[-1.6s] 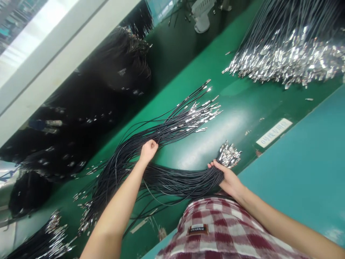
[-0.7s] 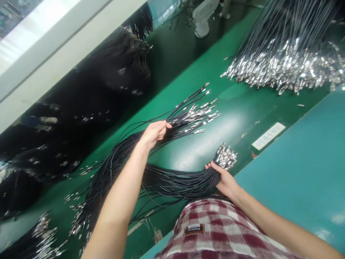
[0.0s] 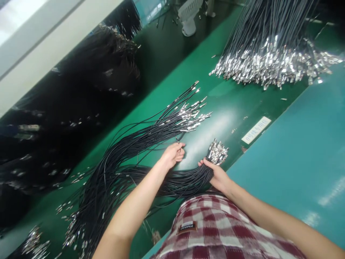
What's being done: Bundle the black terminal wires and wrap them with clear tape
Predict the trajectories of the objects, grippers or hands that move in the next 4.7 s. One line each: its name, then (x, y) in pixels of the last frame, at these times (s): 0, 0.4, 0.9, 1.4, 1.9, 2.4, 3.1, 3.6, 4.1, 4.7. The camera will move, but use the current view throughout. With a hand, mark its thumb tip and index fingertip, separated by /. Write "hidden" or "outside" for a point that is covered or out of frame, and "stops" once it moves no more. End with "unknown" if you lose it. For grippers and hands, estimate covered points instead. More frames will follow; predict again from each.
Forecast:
bundle of black terminal wires: (164, 183) (167, 182) (163, 180) (163, 183) (164, 187) (158, 180) (161, 183) (164, 186) (159, 181) (163, 183)
left hand: (183, 142)/(183, 144) (186, 153)/(187, 158) (204, 165)/(204, 163) (183, 153)/(183, 152) (185, 162)/(183, 159) (190, 173)/(190, 174) (163, 143)/(163, 142) (185, 164)/(185, 164) (190, 167)/(187, 171) (169, 150)/(170, 152)

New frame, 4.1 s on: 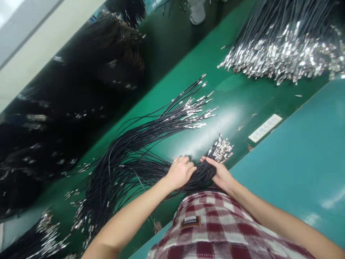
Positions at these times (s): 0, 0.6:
left hand: (192, 163)/(189, 166) (172, 145)/(173, 147)

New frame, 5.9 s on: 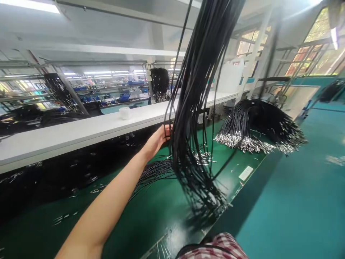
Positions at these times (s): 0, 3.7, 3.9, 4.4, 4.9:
bundle of black terminal wires: (197, 79) outside stops
roll of clear tape: (125, 113) hidden hidden (210, 202) (218, 205)

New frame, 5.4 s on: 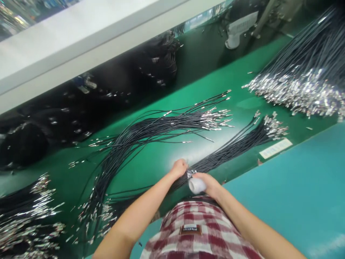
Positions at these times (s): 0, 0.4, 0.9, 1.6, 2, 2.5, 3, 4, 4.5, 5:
bundle of black terminal wires: (189, 173) (189, 178) (193, 181) (199, 186) (192, 179) (194, 178) (199, 181) (200, 186) (198, 185) (199, 191)
roll of clear tape: (197, 185) (204, 195) (204, 163) (185, 159) (208, 191) hidden hidden (200, 173) (200, 168) (193, 160)
left hand: (187, 165)/(187, 168) (191, 169)/(190, 179) unknown
right hand: (191, 176)/(192, 177) (198, 189)/(195, 183) (203, 174)/(203, 169) (183, 165)/(181, 158) (215, 203)/(195, 181) (208, 196)/(201, 196) (205, 169)/(209, 175) (216, 185)/(209, 177) (207, 176)/(207, 172) (209, 183)/(208, 180)

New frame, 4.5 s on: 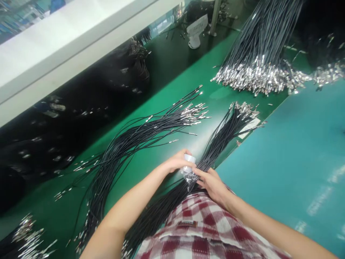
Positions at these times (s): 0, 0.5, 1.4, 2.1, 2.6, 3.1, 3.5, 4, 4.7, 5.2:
bundle of black terminal wires: (191, 181) (193, 184) (195, 181) (193, 177) (196, 176) (194, 180) (198, 180) (191, 180) (188, 178) (196, 177)
roll of clear tape: (188, 164) (180, 158) (208, 195) (190, 166) (188, 169) (180, 163) (205, 190) (205, 185) (179, 172) (191, 181)
left hand: (196, 167)/(192, 157) (187, 161)/(187, 150) (194, 166)/(194, 174) (194, 168)/(198, 170) (193, 175)/(196, 166) (186, 169)/(186, 163) (209, 199)/(201, 185) (198, 172)/(200, 182) (188, 168)/(182, 168) (199, 184)/(190, 175)
right hand: (193, 169)/(195, 166) (196, 175)/(196, 173) (201, 186)/(200, 174) (202, 177)/(192, 164) (200, 169)/(195, 166) (197, 171)/(194, 169) (202, 172)/(201, 176) (207, 193)/(201, 179) (193, 167)/(191, 168) (201, 170)/(200, 176)

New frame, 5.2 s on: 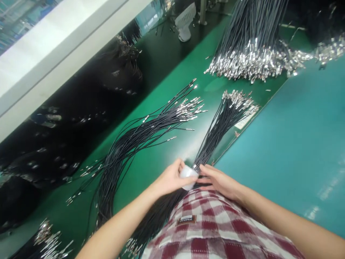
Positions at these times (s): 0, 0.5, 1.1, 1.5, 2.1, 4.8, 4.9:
bundle of black terminal wires: (193, 173) (187, 176) (175, 162) (158, 161) (158, 161) hidden hidden
roll of clear tape: (188, 177) (200, 185) (213, 174) (182, 161) (134, 149) hidden hidden
left hand: (196, 179)/(187, 171) (194, 161)/(195, 172) (182, 168)/(178, 166) (190, 174)/(181, 155) (121, 141)/(154, 149) unknown
right hand: (198, 165)/(198, 171) (193, 181)/(193, 178) (205, 165)/(206, 167) (177, 148)/(179, 148) (130, 138)/(135, 141) unknown

